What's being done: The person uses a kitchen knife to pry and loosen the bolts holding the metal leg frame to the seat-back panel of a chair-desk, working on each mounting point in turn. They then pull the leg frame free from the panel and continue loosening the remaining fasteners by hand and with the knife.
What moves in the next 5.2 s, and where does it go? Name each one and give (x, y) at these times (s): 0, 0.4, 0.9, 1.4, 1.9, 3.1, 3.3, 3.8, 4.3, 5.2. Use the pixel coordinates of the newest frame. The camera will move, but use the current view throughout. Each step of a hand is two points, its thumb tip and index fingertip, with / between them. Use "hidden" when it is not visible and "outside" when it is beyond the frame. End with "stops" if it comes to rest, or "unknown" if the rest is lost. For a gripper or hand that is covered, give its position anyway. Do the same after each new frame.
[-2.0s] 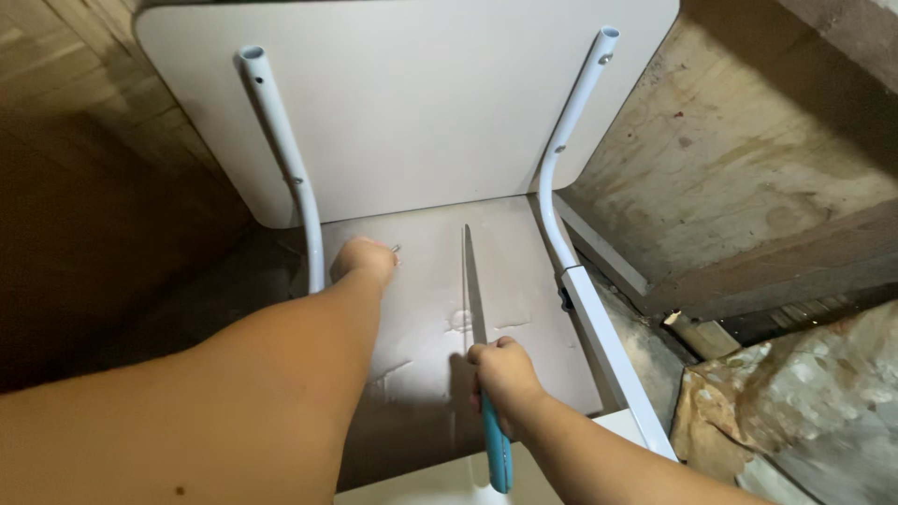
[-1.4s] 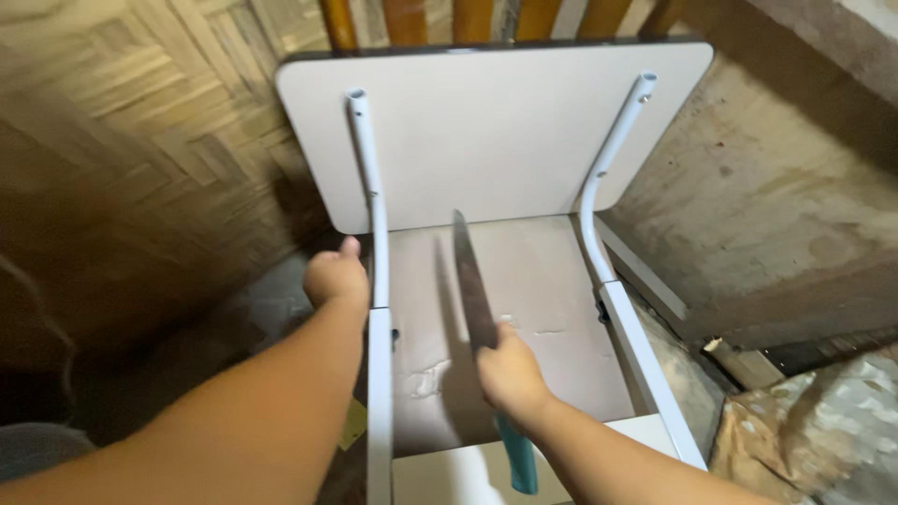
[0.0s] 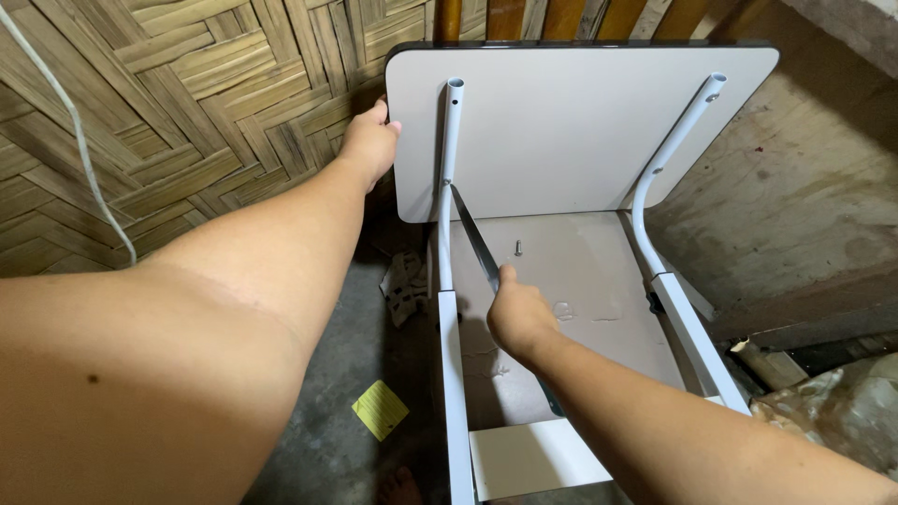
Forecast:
kitchen knife with blue handle: (498, 288) (496, 285) (487, 282) (483, 277) (475, 278) (459, 276) (460, 278) (472, 269) (465, 262) (452, 247)
left hand: (399, 126)/(395, 97) (401, 131)/(394, 95) (398, 135)/(386, 102) (398, 139)/(386, 106) (410, 137)/(398, 105) (447, 287)/(469, 300) (460, 286)/(471, 316) (483, 282)/(485, 320) (461, 302)/(470, 323) (462, 338)/(449, 324)
right hand: (514, 304)/(507, 275) (513, 305)/(505, 277) (495, 285)/(490, 276) (473, 256)/(476, 260) (474, 244)/(489, 271) (447, 244)/(446, 266) (465, 253)/(457, 279) (463, 233)/(464, 254) (453, 222)/(468, 253) (453, 198)/(450, 226)

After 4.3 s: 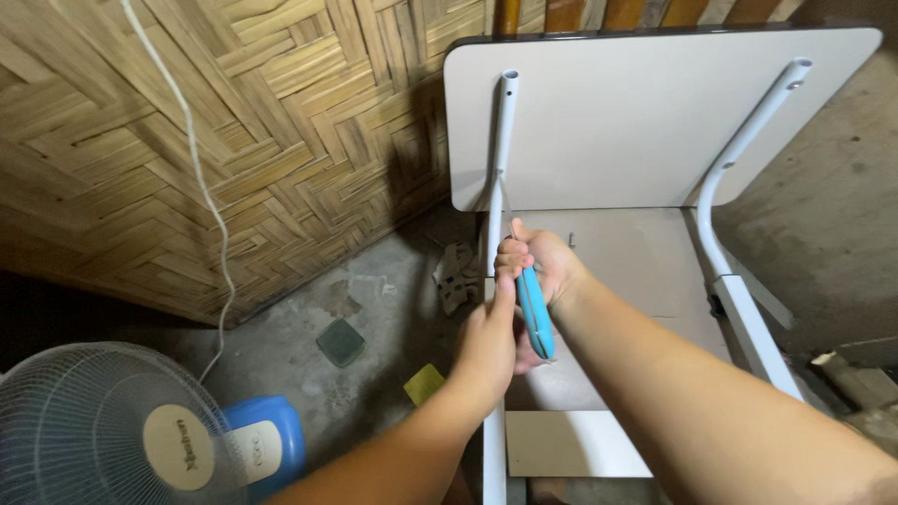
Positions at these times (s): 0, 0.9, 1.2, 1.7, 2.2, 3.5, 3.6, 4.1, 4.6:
kitchen knife with blue handle: (521, 255) (507, 240) (508, 245) (541, 238) (542, 257) (523, 268) (523, 271) (532, 271) (538, 275)
left hand: (517, 294)/(525, 316) (514, 332)/(501, 318) (511, 346)/(489, 311) (512, 345)/(489, 311) (579, 296)/(581, 306) (528, 275)/(512, 304) (537, 275)/(512, 296) (534, 276)/(530, 300) (537, 274)/(538, 287)
right hand: (509, 215)/(524, 246) (509, 191)/(507, 219) (503, 201)/(496, 228) (541, 243)/(537, 255) (527, 240)/(539, 248) (544, 291)/(520, 314) (541, 289)/(520, 312) (525, 294)/(524, 320) (568, 312)/(531, 313)

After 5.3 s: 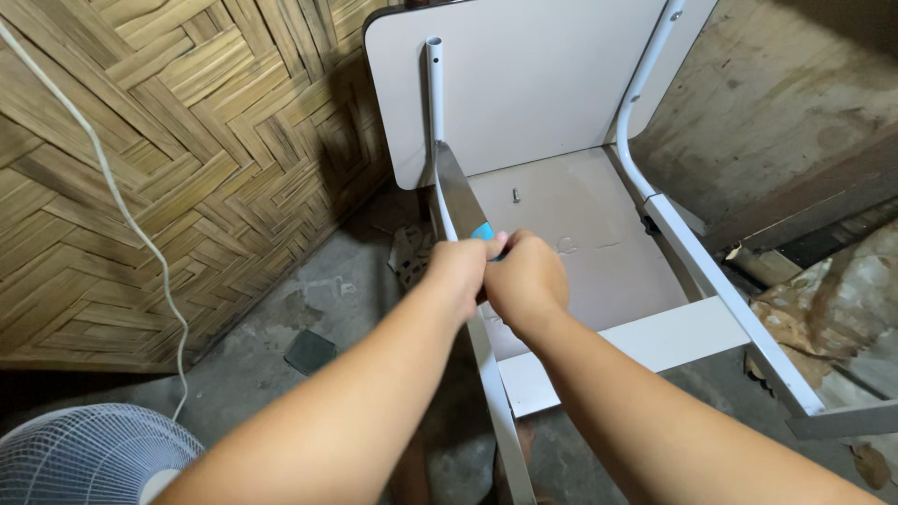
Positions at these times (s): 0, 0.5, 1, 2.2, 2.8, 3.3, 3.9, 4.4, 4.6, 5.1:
left hand: (502, 234)/(499, 248) (481, 239)/(489, 240) (496, 240)/(475, 248) (476, 230)/(486, 233) (503, 245)/(495, 265) (487, 234)/(489, 251) (491, 233)/(482, 240) (496, 231)/(480, 252) (487, 235)/(475, 244) (491, 225)/(475, 242)
right hand: (484, 265)/(502, 263) (509, 253)/(485, 267) (477, 277)/(493, 269) (513, 252)/(494, 256) (489, 258)/(500, 262) (504, 253)/(500, 267) (485, 253)/(497, 253) (483, 266)/(490, 263) (475, 262)/(496, 261) (480, 253)/(490, 255)

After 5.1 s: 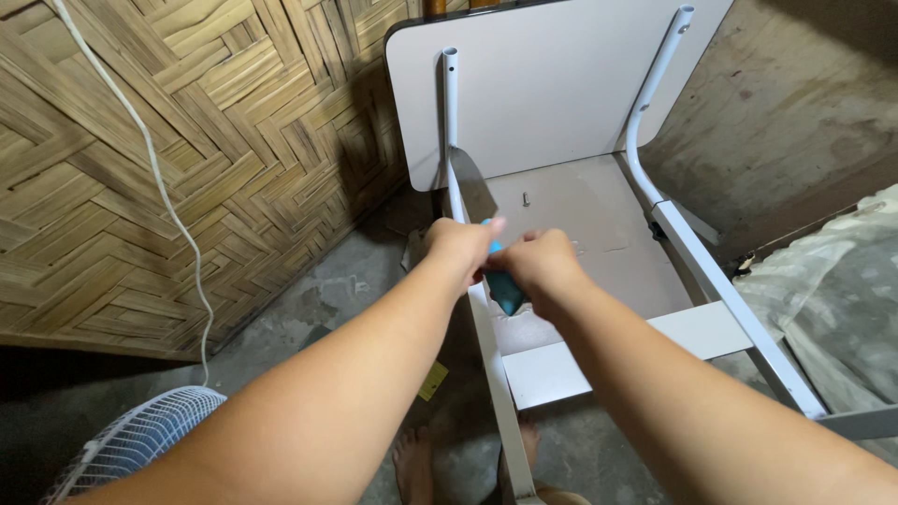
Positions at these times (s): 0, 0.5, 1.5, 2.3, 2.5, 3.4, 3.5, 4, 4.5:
kitchen knife with blue handle: (485, 224) (472, 239) (481, 232) (478, 229) (479, 230) (478, 227) (481, 228) (484, 237) (515, 236)
left hand: (500, 227)/(484, 244) (486, 234)/(486, 240) (495, 245)/(481, 258) (501, 234)/(492, 253) (507, 248)/(481, 258) (495, 235)/(482, 251) (494, 230)/(485, 249) (494, 236)/(483, 250) (463, 215)/(461, 235)
right hand: (489, 254)/(498, 256) (493, 267)/(480, 277) (493, 266)/(494, 268) (496, 256)/(487, 262) (494, 271)/(505, 264) (502, 256)/(501, 261) (503, 252)/(490, 260) (504, 259)/(499, 252) (527, 268)/(529, 275)

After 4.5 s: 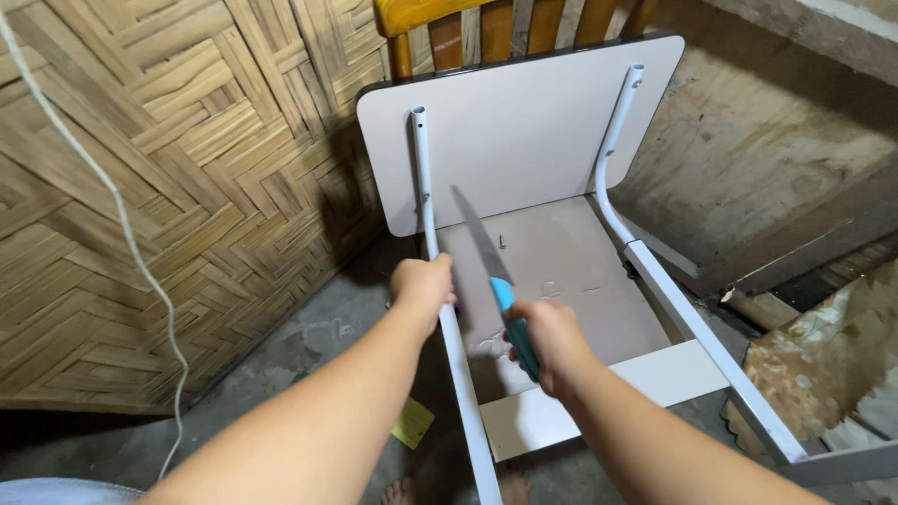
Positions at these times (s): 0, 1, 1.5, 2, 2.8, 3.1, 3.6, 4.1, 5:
kitchen knife with blue handle: (498, 279) (538, 298) (536, 290) (542, 295) (649, 260) (700, 228) (735, 205) (728, 193) (728, 182)
small metal bolt: (427, 195) (471, 229) (484, 240) (483, 226) stops
left hand: (448, 260)/(447, 279) (430, 198)/(434, 212) (481, 248)/(480, 251) (458, 274)/(454, 267) (473, 332)/(463, 335) (519, 176)/(502, 160) (520, 101)/(512, 53) (511, 109)/(514, 59) (506, 108)/(509, 59)
right hand: (511, 311)/(514, 317) (537, 348)/(547, 339) (532, 340)/(542, 338) (524, 345)/(543, 347) (644, 288)/(646, 299) (697, 253)/(705, 250) (738, 226)/(738, 202) (736, 217)/(731, 192) (746, 215)/(740, 178)

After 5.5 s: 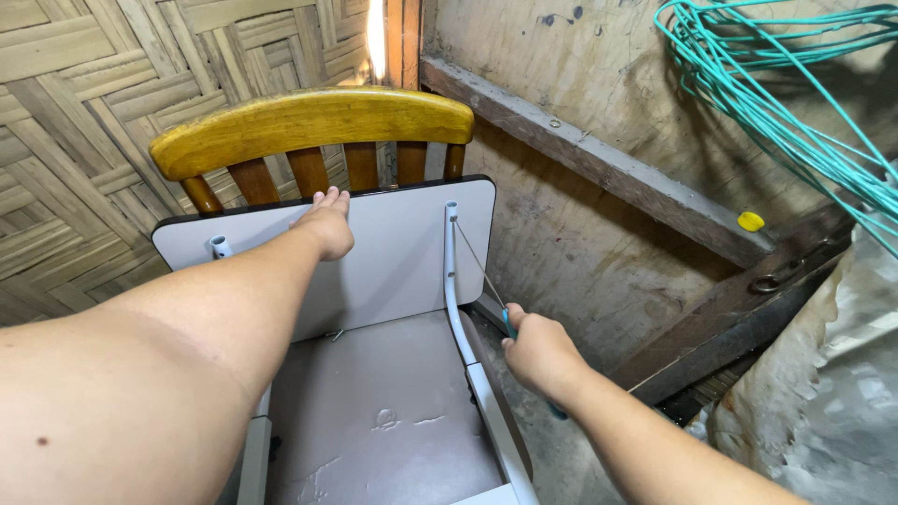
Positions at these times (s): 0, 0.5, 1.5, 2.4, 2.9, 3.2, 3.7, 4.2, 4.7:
left hand: (329, 235)/(343, 190) (496, 286)/(507, 314) (489, 290)/(506, 302) (520, 318)/(528, 318) (533, 304)/(527, 322) (519, 314)/(528, 316) (527, 299)/(528, 327) (534, 294)/(519, 316) (518, 301)/(516, 329)
right hand: (506, 342)/(509, 305) (487, 326)/(489, 316) (505, 367)/(512, 372) (543, 345)/(533, 347) (530, 354)/(530, 317) (554, 335)/(534, 341) (521, 344)/(522, 340) (533, 355)/(533, 331) (530, 340)/(518, 355)

